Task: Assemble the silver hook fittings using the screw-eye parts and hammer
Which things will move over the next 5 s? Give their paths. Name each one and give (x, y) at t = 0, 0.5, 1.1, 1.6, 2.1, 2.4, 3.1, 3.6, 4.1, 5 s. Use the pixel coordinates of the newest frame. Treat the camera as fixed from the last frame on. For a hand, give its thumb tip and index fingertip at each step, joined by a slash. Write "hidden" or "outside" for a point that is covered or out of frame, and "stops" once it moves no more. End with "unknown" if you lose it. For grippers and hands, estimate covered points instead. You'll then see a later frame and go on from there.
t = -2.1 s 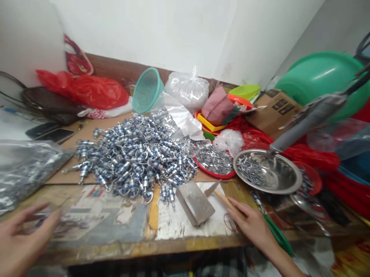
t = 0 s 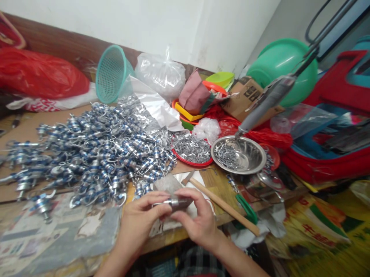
wooden-handled hammer: (220, 202) (220, 202) (220, 202) (220, 202) (220, 202) (220, 202) (220, 202) (220, 202) (217, 202) (216, 224)
silver hook fitting with blue bands: (174, 202) (166, 208) (166, 214) (170, 212) stops
left hand: (169, 203)/(169, 202) (168, 197)/(167, 202) (167, 201)/(166, 200) (168, 203)/(158, 186) (166, 203)/(153, 186) stops
right hand: (176, 210)/(177, 198) (180, 225)/(168, 219) (177, 220)/(165, 213) (195, 156)/(191, 155) (196, 154)/(191, 149) (178, 180)/(175, 183) (181, 205)/(175, 209) (169, 202)/(166, 205) (188, 185)/(184, 179) (207, 217)/(193, 200)

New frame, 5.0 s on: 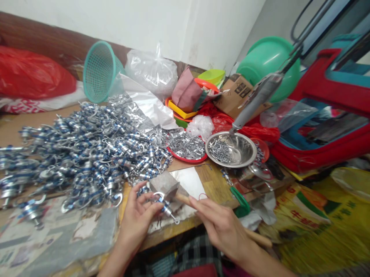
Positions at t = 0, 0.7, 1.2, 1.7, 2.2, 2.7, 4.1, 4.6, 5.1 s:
wooden-handled hammer: (211, 215) (216, 196) (216, 196) (216, 196) (216, 196) (216, 196) (216, 196) (211, 192) (217, 196)
silver hook fitting with blue bands: (166, 209) (169, 201) (169, 202) (171, 206) (170, 205) (169, 212) (164, 206) stops
left hand: (163, 201)/(148, 184) (166, 201)/(166, 202) (167, 206)/(163, 191) (169, 210)/(173, 203) (166, 208)/(167, 210) (168, 213)/(166, 204) (163, 199)/(155, 182) stops
right hand: (203, 210)/(189, 195) (187, 155)/(184, 156) (179, 188)/(171, 191) (181, 203)/(171, 203) (182, 218)/(172, 216) (172, 219)/(169, 214) (169, 198)/(163, 203) (194, 186)/(186, 177) (207, 200)/(195, 184)

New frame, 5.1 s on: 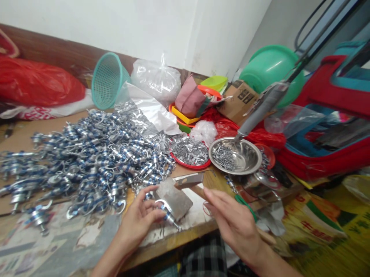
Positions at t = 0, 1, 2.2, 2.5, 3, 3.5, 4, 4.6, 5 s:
silver hook fitting with blue bands: (168, 215) (172, 209) (171, 205) (171, 206) (173, 204) (173, 204) (175, 212) (173, 211) (169, 212)
left hand: (166, 209)/(158, 188) (168, 208)/(167, 207) (164, 214)/(173, 212) (170, 216)/(171, 198) (164, 217)/(173, 209) (167, 216)/(175, 206) (170, 213)/(171, 214) (167, 214)/(173, 215) (169, 212)/(160, 193)
right hand: (212, 209)/(199, 193) (193, 157)/(192, 155) (180, 218)/(176, 219) (182, 211)/(180, 211) (179, 216)/(179, 217) (181, 213)/(181, 215) (187, 226)/(178, 221) (188, 227)/(175, 219) (180, 201)/(175, 200)

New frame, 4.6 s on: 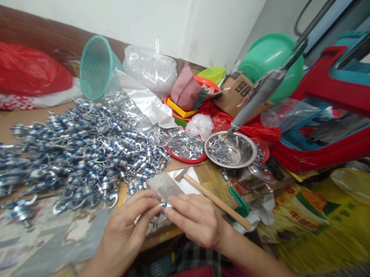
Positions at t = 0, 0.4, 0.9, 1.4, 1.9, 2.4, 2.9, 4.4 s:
wooden-handled hammer: (212, 197) (212, 197) (212, 197) (212, 197) (212, 197) (212, 197) (211, 212) (214, 196)
left hand: (158, 207)/(164, 209) (161, 206)/(153, 187) (157, 196)/(148, 178) stops
right hand: (179, 220)/(166, 213) (172, 194)/(167, 194) (189, 150)/(187, 151) (166, 195)/(163, 198) (158, 197)/(156, 196) (199, 190)/(197, 184) (196, 209)/(178, 193) (184, 152)/(185, 147)

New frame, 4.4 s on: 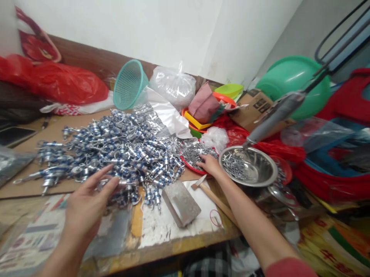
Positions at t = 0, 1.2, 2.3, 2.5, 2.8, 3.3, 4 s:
silver hook fitting with blue bands: hidden (183, 209) (180, 219) (180, 221) (178, 220) (178, 226) (182, 229)
right hand: (199, 162)/(200, 158) (185, 198)/(181, 190) (196, 233)/(183, 225) (197, 233)/(182, 225) (189, 232)/(181, 219) (188, 231)/(182, 226) (185, 235)/(181, 230)

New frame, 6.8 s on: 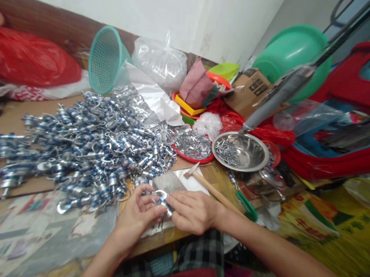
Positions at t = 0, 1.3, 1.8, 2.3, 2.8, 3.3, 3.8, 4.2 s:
wooden-handled hammer: (220, 196) (219, 223) (221, 198) (222, 202) stops
silver hook fitting with blue bands: (165, 203) (167, 208) (169, 207) (166, 205) (168, 205) (168, 212) (174, 221) (172, 218)
left hand: (167, 205)/(153, 192) (167, 206)/(154, 192) (167, 204)/(164, 199) (164, 196)/(164, 199) (166, 208)/(161, 183) (166, 216)/(169, 196) (169, 221)/(175, 213) (165, 214)/(166, 217)
right hand: (172, 218)/(174, 216) (211, 217)/(196, 197) (207, 193)/(203, 182) (192, 147)/(192, 147) (178, 196)/(170, 198) (179, 209)/(171, 206) (184, 223)/(180, 211) (186, 235)/(173, 229)

